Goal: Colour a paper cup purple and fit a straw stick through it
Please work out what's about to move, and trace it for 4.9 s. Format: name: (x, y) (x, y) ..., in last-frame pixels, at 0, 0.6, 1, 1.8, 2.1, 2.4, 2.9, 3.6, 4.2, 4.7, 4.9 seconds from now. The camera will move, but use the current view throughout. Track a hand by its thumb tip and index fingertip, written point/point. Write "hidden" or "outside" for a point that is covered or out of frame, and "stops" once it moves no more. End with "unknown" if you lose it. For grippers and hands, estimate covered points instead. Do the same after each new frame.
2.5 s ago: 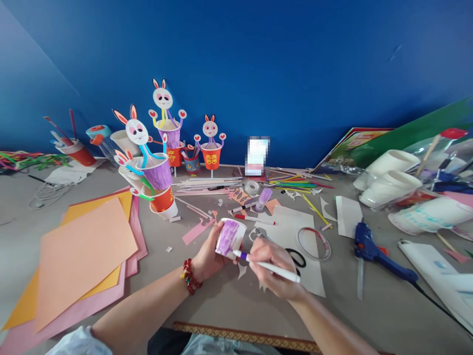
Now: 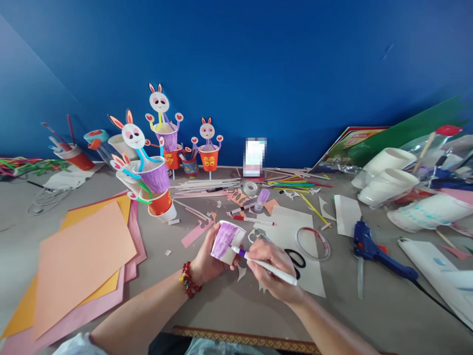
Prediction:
purple marker with white barrel: (264, 264) (267, 259) (267, 254) (259, 273) (262, 270) (264, 267) (265, 265) (260, 273) (270, 255) (269, 258) (262, 271)
right hand: (256, 255)/(253, 256) (258, 251)/(255, 251) (254, 256)/(252, 256) (249, 266)/(246, 270) (249, 267)/(246, 269) (250, 266)/(248, 268) (252, 262)/(250, 264) (250, 267)/(248, 269) (257, 254)/(255, 254) (258, 255)/(254, 254) (253, 261)/(251, 262)

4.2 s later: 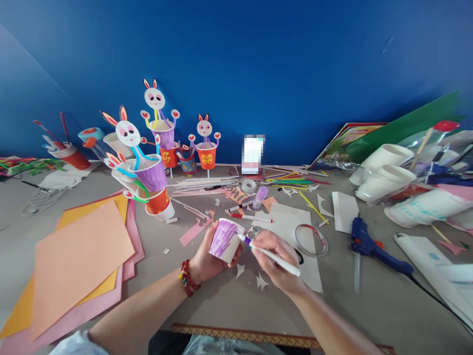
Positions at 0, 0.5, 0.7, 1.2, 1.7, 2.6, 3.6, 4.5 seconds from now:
purple marker with white barrel: (269, 253) (268, 257) (261, 269) (271, 250) (269, 254) (262, 270) (276, 258) (259, 271)
right hand: (257, 253)/(254, 252) (257, 253)/(253, 252) (252, 259)/(250, 260) (256, 252)/(253, 250) (257, 251)/(253, 249) (250, 265)/(247, 266) (263, 256)/(257, 253) (254, 267)/(243, 268)

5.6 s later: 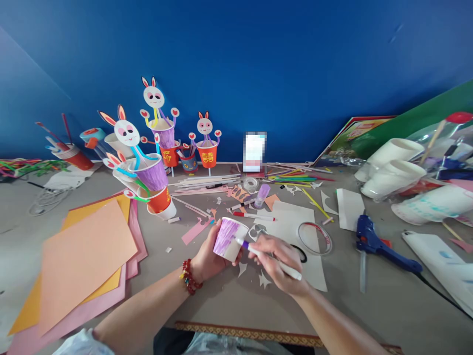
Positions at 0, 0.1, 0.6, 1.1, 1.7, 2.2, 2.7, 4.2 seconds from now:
purple marker with white barrel: (268, 257) (272, 248) (266, 267) (262, 269) (264, 271) (271, 250) (264, 266) (264, 270)
right hand: (262, 250)/(251, 248) (263, 247)/(253, 244) (260, 256)/(250, 255) (256, 261)/(246, 261) (257, 261)/(247, 262) (262, 249)/(252, 245) (259, 258)/(248, 255) (259, 258)/(249, 256)

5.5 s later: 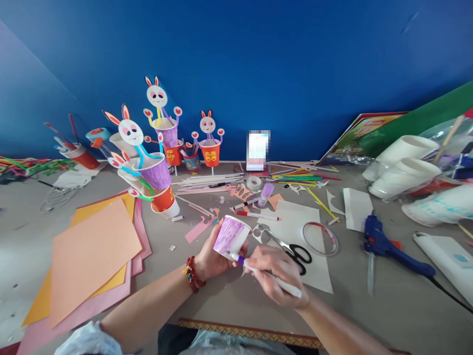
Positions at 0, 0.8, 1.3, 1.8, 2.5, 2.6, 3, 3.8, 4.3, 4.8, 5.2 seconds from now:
purple marker with white barrel: (265, 274) (267, 278) (269, 277) (261, 282) (269, 272) (264, 282) (274, 263) (273, 259) (266, 271) (272, 270) (279, 246)
left hand: (224, 218)/(249, 233) (225, 217)/(249, 234) (224, 217)/(248, 230) (226, 217)/(244, 239) (226, 220)/(238, 235) (226, 219)/(240, 236) (225, 219)/(247, 238) (227, 218)/(250, 235) (228, 222)/(244, 234) (228, 222)/(244, 233) (231, 225)/(248, 238)
right hand: (262, 262)/(251, 260) (260, 270)/(249, 269) (259, 271)/(248, 270) (256, 274)/(245, 275) (258, 271)/(248, 271) (259, 274)/(249, 275) (266, 255)/(257, 253) (265, 254)/(256, 250) (260, 264)/(250, 263) (262, 263)/(252, 266) (268, 245)/(259, 242)

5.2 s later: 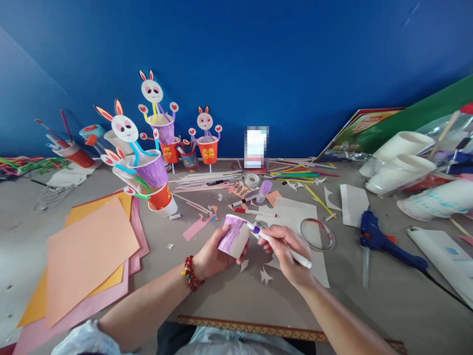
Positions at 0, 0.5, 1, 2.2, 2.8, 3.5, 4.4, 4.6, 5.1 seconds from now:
purple marker with white barrel: (278, 244) (267, 265) (275, 247) (272, 264) (268, 269) (276, 247) (271, 258) (277, 246) (266, 269)
right hand: (266, 243)/(258, 240) (262, 252)/(253, 251) (265, 246)/(256, 244) (261, 260)/(252, 262) (259, 262)/(251, 265) (267, 243)/(261, 239) (262, 252)/(254, 254) (265, 246)/(257, 246) (258, 258)/(251, 262)

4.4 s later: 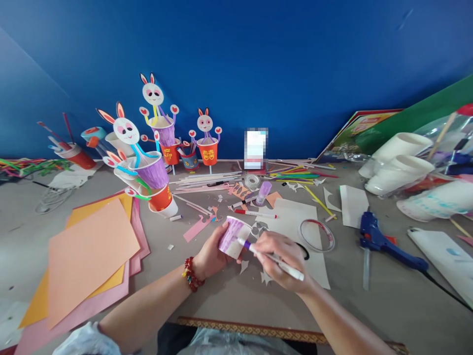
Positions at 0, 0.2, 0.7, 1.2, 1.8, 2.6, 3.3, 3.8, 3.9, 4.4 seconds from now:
purple marker with white barrel: (271, 258) (277, 246) (265, 270) (264, 271) (273, 262) (270, 254) (268, 261) (274, 245) (269, 260) (275, 246)
right hand: (262, 252)/(254, 254) (265, 246)/(257, 246) (257, 259)/(251, 263) (257, 260)/(250, 265) (263, 256)/(254, 257) (256, 254)/(249, 253) (259, 251)/(252, 249) (263, 245)/(256, 242) stops

